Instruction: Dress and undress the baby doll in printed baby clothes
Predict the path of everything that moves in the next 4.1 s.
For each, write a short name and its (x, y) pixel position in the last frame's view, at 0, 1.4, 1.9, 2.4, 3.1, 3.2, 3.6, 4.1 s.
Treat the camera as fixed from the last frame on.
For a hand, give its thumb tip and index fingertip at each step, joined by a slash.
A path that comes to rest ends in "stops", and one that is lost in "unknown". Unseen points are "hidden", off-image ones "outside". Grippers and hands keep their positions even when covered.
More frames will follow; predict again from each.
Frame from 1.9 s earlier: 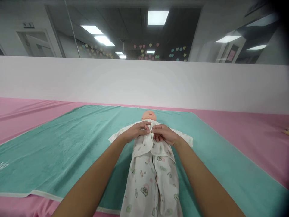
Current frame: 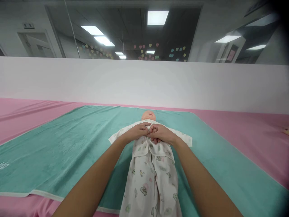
left hand: (150, 132)/(149, 139) (147, 135)/(147, 138) (149, 136)/(149, 138) (151, 137)/(148, 137) (148, 130)/(148, 133) stops

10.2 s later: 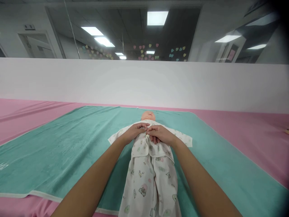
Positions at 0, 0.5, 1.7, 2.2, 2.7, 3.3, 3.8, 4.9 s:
left hand: (148, 129)/(148, 132) (148, 129)/(148, 132) (148, 129)/(148, 131) (148, 129)/(148, 131) (148, 129)/(148, 131) (148, 129)/(148, 132) (148, 129)/(148, 131) (125, 130)/(121, 135)
right hand: (148, 133)/(147, 135) (148, 133)/(147, 135) (147, 133)/(147, 135) (148, 133)/(147, 135) (148, 133)/(147, 135) (148, 133)/(148, 135) (148, 133)/(147, 135) (177, 131)/(177, 137)

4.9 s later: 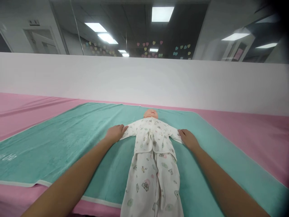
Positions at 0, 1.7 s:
left hand: (128, 127)/(124, 131) (115, 129)/(116, 127)
right hand: (180, 130)/(180, 135) (198, 134)/(197, 129)

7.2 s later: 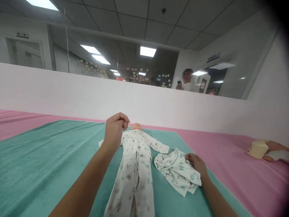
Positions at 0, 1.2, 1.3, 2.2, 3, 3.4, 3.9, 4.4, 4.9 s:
white baby garment with blue print: (178, 171) (174, 163) stops
left hand: (125, 125)/(128, 123) (136, 134)/(140, 129) (136, 134)/(140, 131) unknown

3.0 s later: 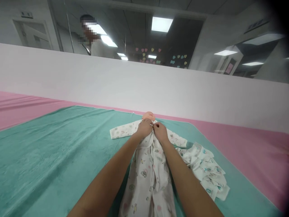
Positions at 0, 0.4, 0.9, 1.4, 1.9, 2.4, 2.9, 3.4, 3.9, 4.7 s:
left hand: (151, 126)/(154, 125) (150, 126)/(154, 125) (150, 125)/(153, 124) (149, 125)/(153, 124) (148, 125)/(153, 125) (148, 126)/(153, 126) (145, 134)/(152, 131) (146, 133)/(152, 132) (146, 135)/(152, 132) (118, 126)/(121, 127)
right hand: (155, 125)/(154, 127) (156, 125)/(155, 128) (156, 126)/(155, 127) (156, 125)/(155, 127) (155, 125)/(154, 126) (157, 126)/(157, 127) (151, 133)/(152, 138) (155, 133)/(157, 139) (154, 133)/(154, 135) (186, 137)/(183, 138)

